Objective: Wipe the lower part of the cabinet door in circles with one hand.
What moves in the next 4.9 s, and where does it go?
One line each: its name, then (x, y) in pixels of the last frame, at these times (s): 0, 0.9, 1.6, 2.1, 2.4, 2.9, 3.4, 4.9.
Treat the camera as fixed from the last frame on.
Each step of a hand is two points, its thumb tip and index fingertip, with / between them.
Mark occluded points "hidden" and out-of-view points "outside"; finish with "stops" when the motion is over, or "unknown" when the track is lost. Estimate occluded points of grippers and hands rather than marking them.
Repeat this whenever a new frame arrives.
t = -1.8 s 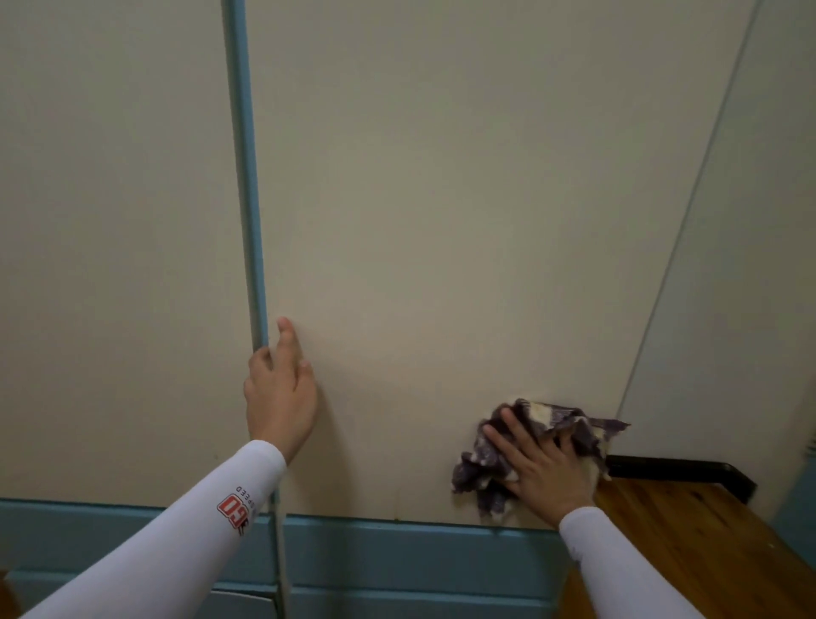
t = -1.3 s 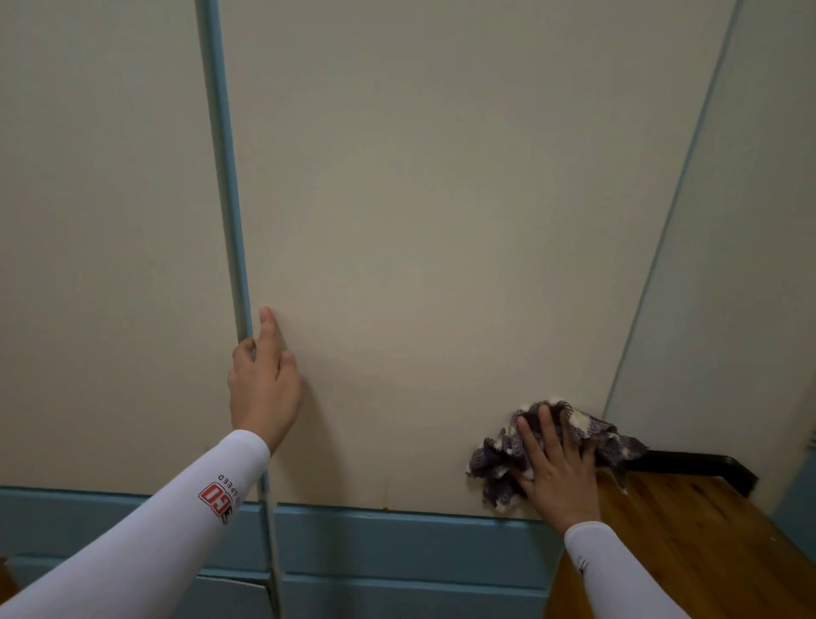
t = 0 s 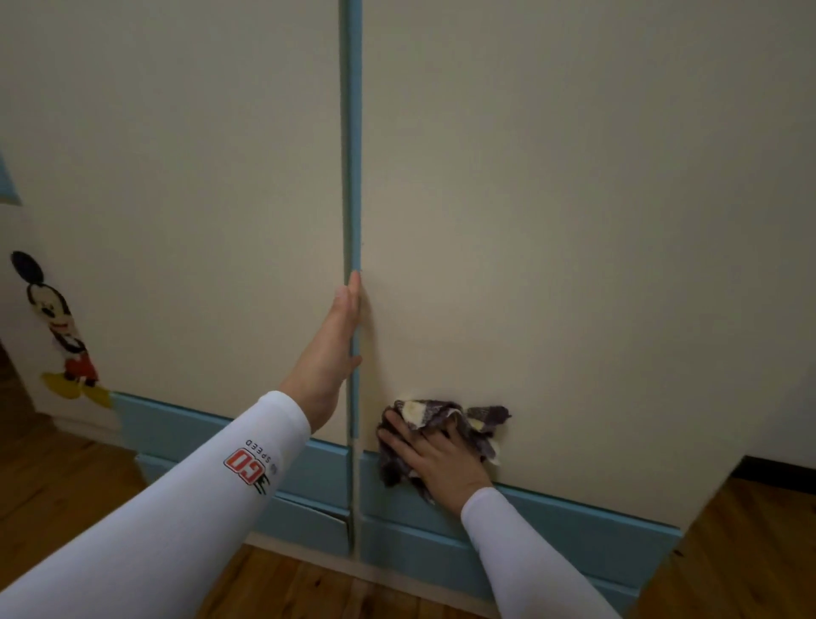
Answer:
purple and cream checkered cloth: (440, 443) (447, 289) (693, 449) (763, 341) outside (571, 271) (445, 198) outside
left hand: (340, 283)/(358, 268) (361, 302)/(347, 273) (407, 305)/(364, 282) (417, 304)/(365, 281) (410, 249)/(364, 223) (365, 207)/(344, 199) (381, 141)/(343, 123) outside
right hand: (425, 484)/(389, 421) (416, 320)/(393, 261) (646, 432)/(689, 400) (687, 324)/(770, 278) (772, 152)/outside (504, 300)/(520, 221) (403, 228)/(380, 176) outside

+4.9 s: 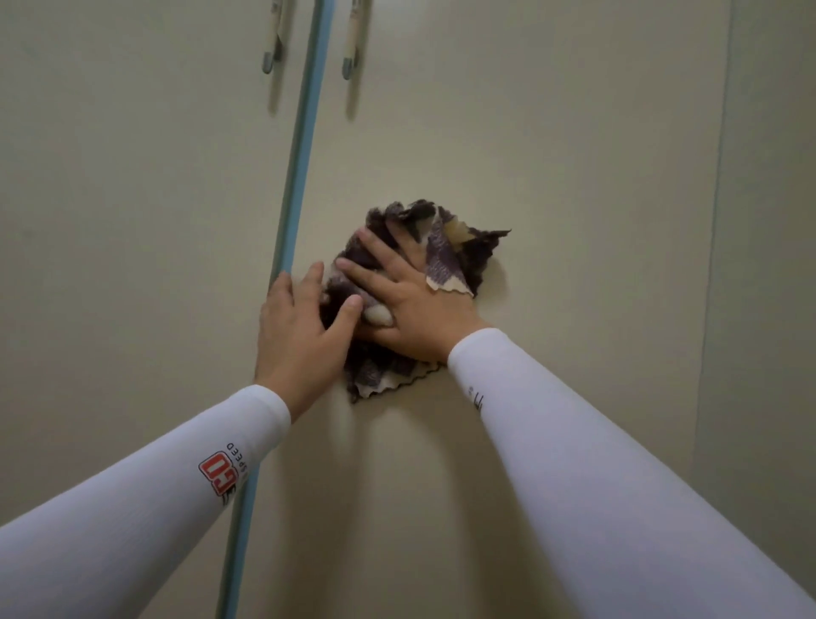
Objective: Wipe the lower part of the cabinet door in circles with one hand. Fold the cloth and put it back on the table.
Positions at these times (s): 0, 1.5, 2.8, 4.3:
purple and cream checkered cloth: (405, 291) outside outside outside
left hand: (356, 293)/(316, 258) outside outside outside
right hand: (354, 322)/(340, 256) outside outside outside

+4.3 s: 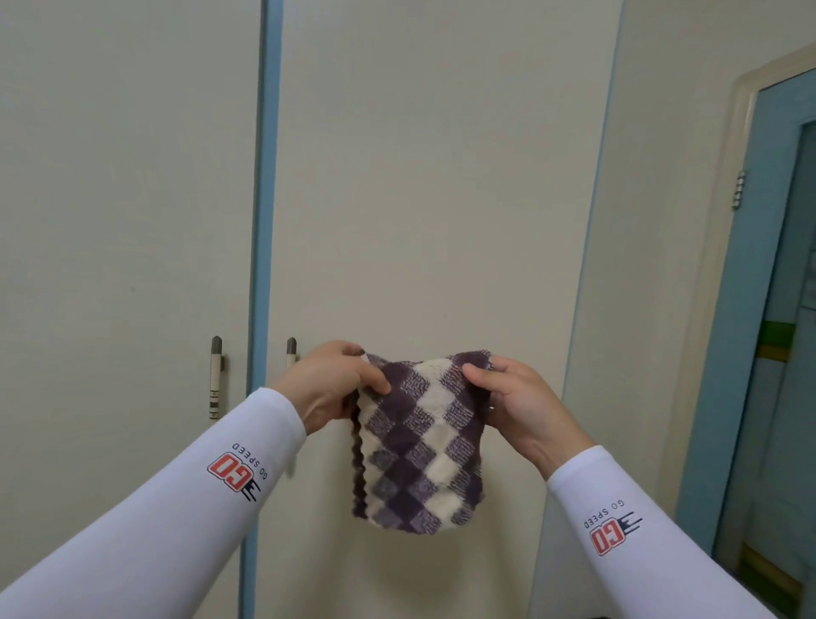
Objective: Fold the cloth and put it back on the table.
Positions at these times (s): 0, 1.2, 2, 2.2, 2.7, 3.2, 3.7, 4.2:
purple and cream checkered cloth: (421, 440) (214, 467) outside outside outside outside outside outside
left hand: (383, 394)/(376, 356) (156, 390)/(139, 379) outside outside outside outside outside outside
right hand: (455, 372)/(447, 367) (294, 409)/(297, 394) outside outside outside outside outside outside

